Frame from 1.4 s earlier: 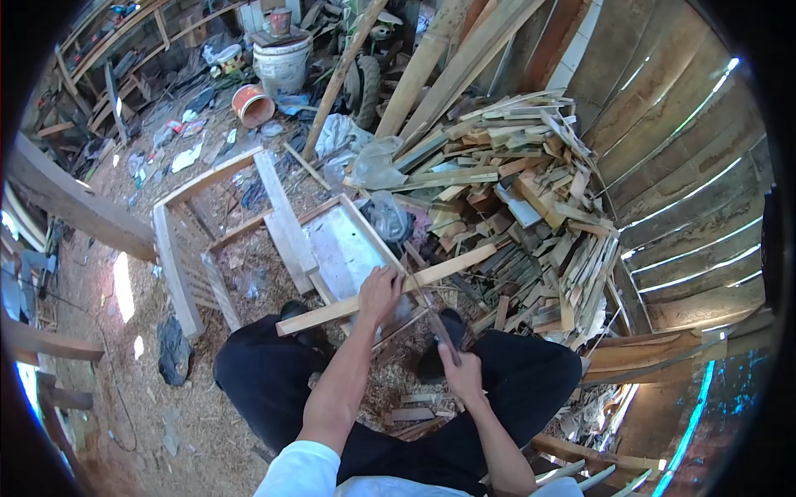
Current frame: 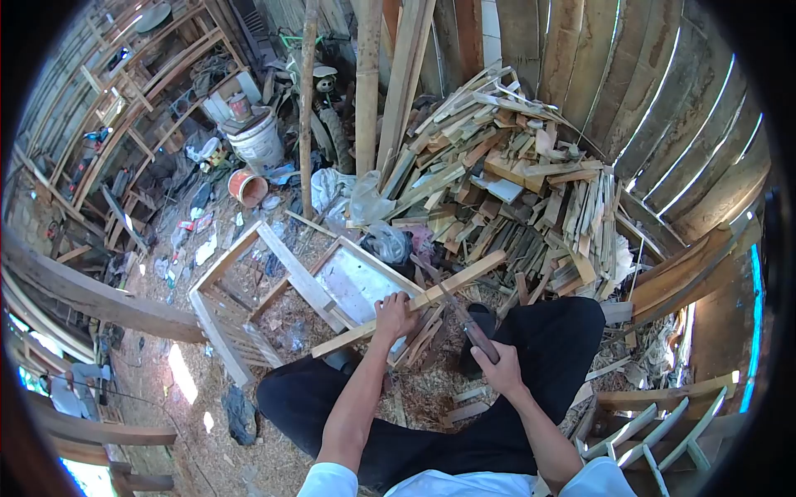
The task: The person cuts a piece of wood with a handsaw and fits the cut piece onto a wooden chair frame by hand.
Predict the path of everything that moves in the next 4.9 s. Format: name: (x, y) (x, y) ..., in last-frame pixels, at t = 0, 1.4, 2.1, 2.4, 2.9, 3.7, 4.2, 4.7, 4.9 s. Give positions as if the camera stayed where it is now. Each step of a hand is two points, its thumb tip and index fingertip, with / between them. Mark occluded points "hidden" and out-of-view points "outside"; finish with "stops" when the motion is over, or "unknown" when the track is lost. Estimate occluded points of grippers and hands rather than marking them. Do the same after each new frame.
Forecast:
narrow handsaw with brown handle: (458, 308) (443, 324) (451, 333) (419, 296) (426, 307) (444, 334) (439, 320) (410, 302) (420, 308)
long pale wooden slat: (413, 306) (405, 307) (400, 313) (401, 311) (400, 309) (396, 312) (392, 308) (390, 313) (392, 317)
left hand: (416, 313)/(407, 298) (418, 295)/(409, 300) (417, 296)/(406, 299) (416, 295)/(407, 297) (412, 295)/(405, 293) (415, 296)/(406, 294) (409, 290)/(402, 286) (406, 297)/(398, 292) (410, 303)/(403, 299)
right hand: (475, 350)/(482, 359) (454, 344)/(467, 359) (470, 367)/(482, 385) (435, 317)/(449, 336) (438, 327)/(451, 346) (457, 368)/(472, 384) (462, 359)/(475, 377) (423, 322)/(440, 338) (431, 330)/(442, 350)

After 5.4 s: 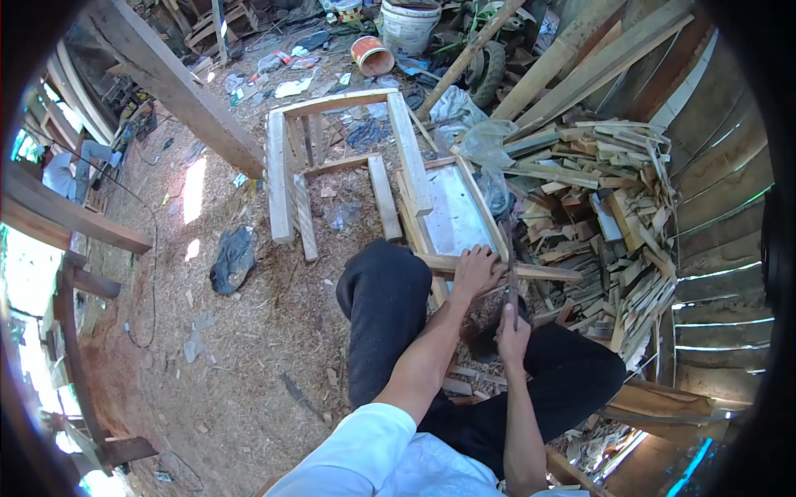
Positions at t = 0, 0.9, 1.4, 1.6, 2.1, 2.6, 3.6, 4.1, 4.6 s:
narrow handsaw with brown handle: (512, 278) (517, 287) (516, 289) (514, 317) (515, 318) (516, 310) (513, 263) (516, 260) (517, 292)
right hand: (508, 305)/(499, 327) (515, 317)/(510, 335) (513, 327)/(507, 342) (510, 357)/(504, 371) (511, 351)/(507, 368) (512, 349)/(510, 365) (512, 285)/(510, 302) (514, 290)/(511, 309) (514, 325)/(512, 345)

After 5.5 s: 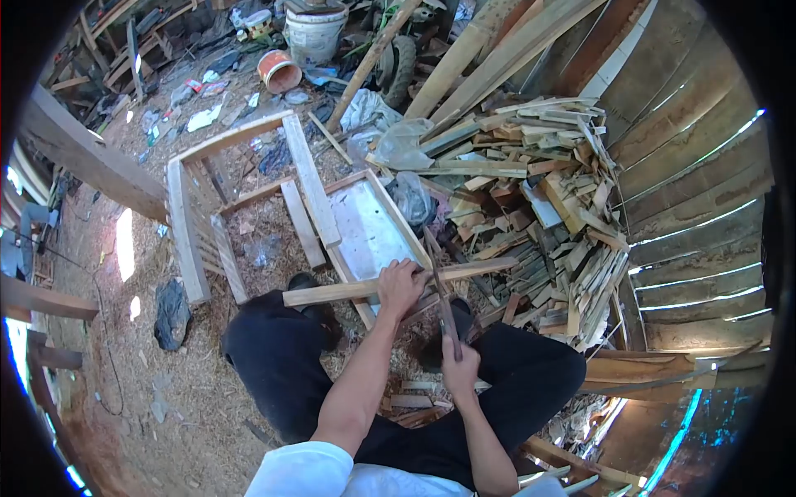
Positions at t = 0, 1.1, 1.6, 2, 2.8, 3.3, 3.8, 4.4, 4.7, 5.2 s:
narrow handsaw with brown handle: (443, 298) (440, 283) (438, 276) (439, 269) (438, 271) (451, 321) (438, 280) (435, 263) (434, 262) (449, 295)
left hand: (429, 274)/(417, 272) (428, 277)/(419, 274) (428, 280)/(417, 279) (428, 276)/(418, 274) (425, 271)/(417, 273) (425, 269)/(416, 272) (421, 265)/(414, 267) (421, 267)/(413, 270) (423, 268)/(414, 271) (416, 259)/(409, 263)
right hand: (446, 337)/(448, 357) (446, 326)/(442, 346) (441, 300)/(442, 318) (442, 309)/(436, 326) (443, 314)/(440, 331) (461, 363)/(461, 382) (440, 312)/(440, 324) (440, 292)/(441, 309) (446, 298)/(444, 318) (466, 341)/(465, 354)

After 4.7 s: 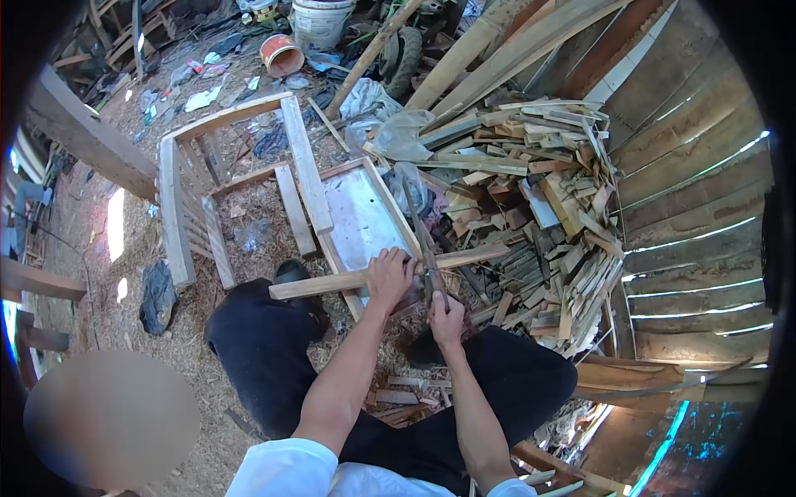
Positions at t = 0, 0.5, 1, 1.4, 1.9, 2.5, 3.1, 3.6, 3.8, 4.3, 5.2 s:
narrow handsaw with brown handle: (428, 255) (443, 290) (475, 215) (497, 245) (487, 238) (482, 246) (454, 275) (443, 283) (442, 291) (445, 294) (446, 306)
long pale wooden slat: (391, 273) (389, 266) (394, 285) (404, 281) (410, 268) (410, 264) (404, 261) (403, 261) stops
left hand: (416, 260)/(407, 263) (410, 251)/(403, 255) (426, 291)/(415, 278) (418, 292)/(414, 274) (414, 274)/(411, 254) (416, 265)/(412, 255) (425, 257)/(405, 259) (428, 255)/(405, 254) (427, 252)/(404, 253) (423, 249)/(403, 251) (422, 246)/(403, 248)
right hand: (439, 293)/(435, 314) (457, 338)/(456, 352) (484, 244)/(478, 260) (504, 273)/(501, 287) (489, 258)/(492, 271) (486, 267)/(488, 279) (459, 303)/(455, 319) (450, 312)/(447, 327) (447, 326)/(445, 344) (452, 323)/(448, 336) (453, 343)/(454, 362)

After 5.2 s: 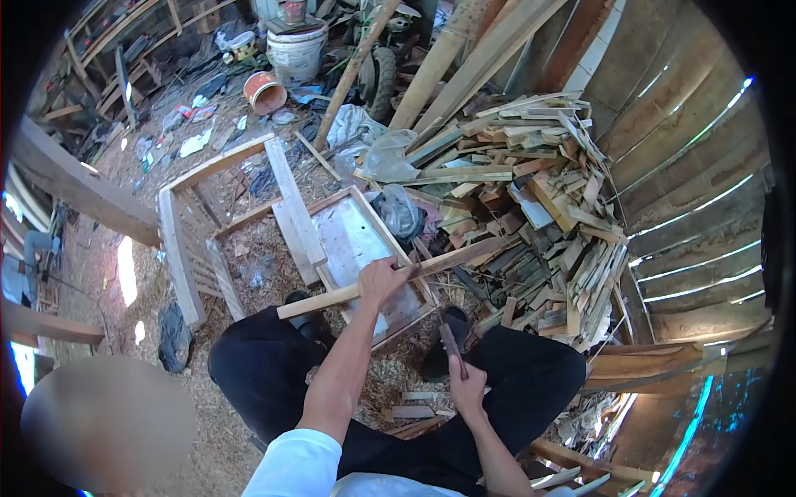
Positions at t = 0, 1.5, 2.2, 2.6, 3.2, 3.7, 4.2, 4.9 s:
narrow handsaw with brown handle: (442, 321) (431, 295) (439, 318) (443, 308) (422, 300) (421, 299) (422, 297) (433, 322)
left hand: (413, 265)/(396, 270) (417, 268)/(395, 275) (414, 268)/(395, 275) (406, 260)/(388, 268) (411, 278)/(392, 281) (407, 274)/(390, 278) (405, 273)/(388, 278) (407, 286)/(389, 281)
right hand: (451, 356)/(456, 373) (441, 331)/(447, 350) (449, 362)/(452, 380) (461, 343)/(470, 362) (421, 320)/(429, 336) (426, 325)/(435, 344) (426, 322)/(437, 344) (441, 358)/(447, 375)

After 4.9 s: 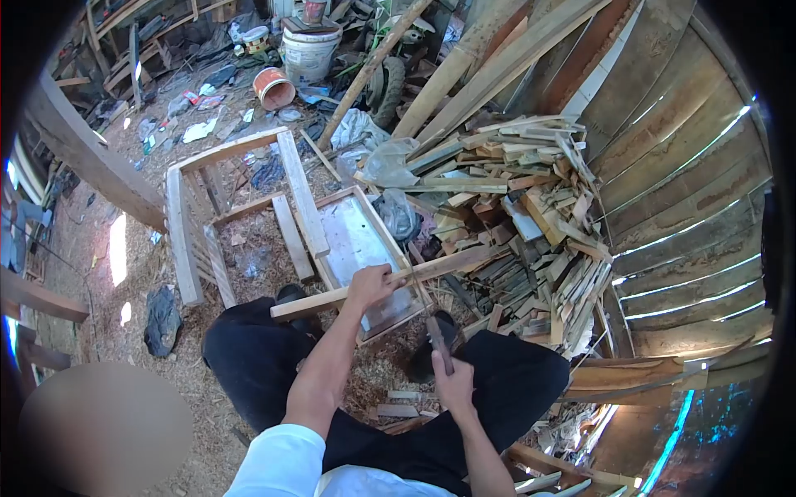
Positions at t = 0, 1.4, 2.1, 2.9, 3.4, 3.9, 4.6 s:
narrow handsaw with brown handle: (429, 316) (444, 312) (434, 296) (433, 292) (442, 312) (444, 288) (441, 289)
long pale wooden slat: (383, 283) (400, 291) (396, 280) (397, 280) (405, 296) stops
left hand: (405, 283)/(387, 278) (413, 263)/(402, 259) (414, 283)/(409, 268) (414, 274)/(406, 268) (414, 269)/(405, 280) (412, 266)/(404, 275) (408, 273)/(389, 248)
right hand: (436, 350)/(440, 368) (451, 346)/(454, 369) (440, 331)/(440, 352) (436, 321)/(436, 343) (444, 334)/(445, 354) (455, 310)/(455, 331) (443, 319)/(447, 341)

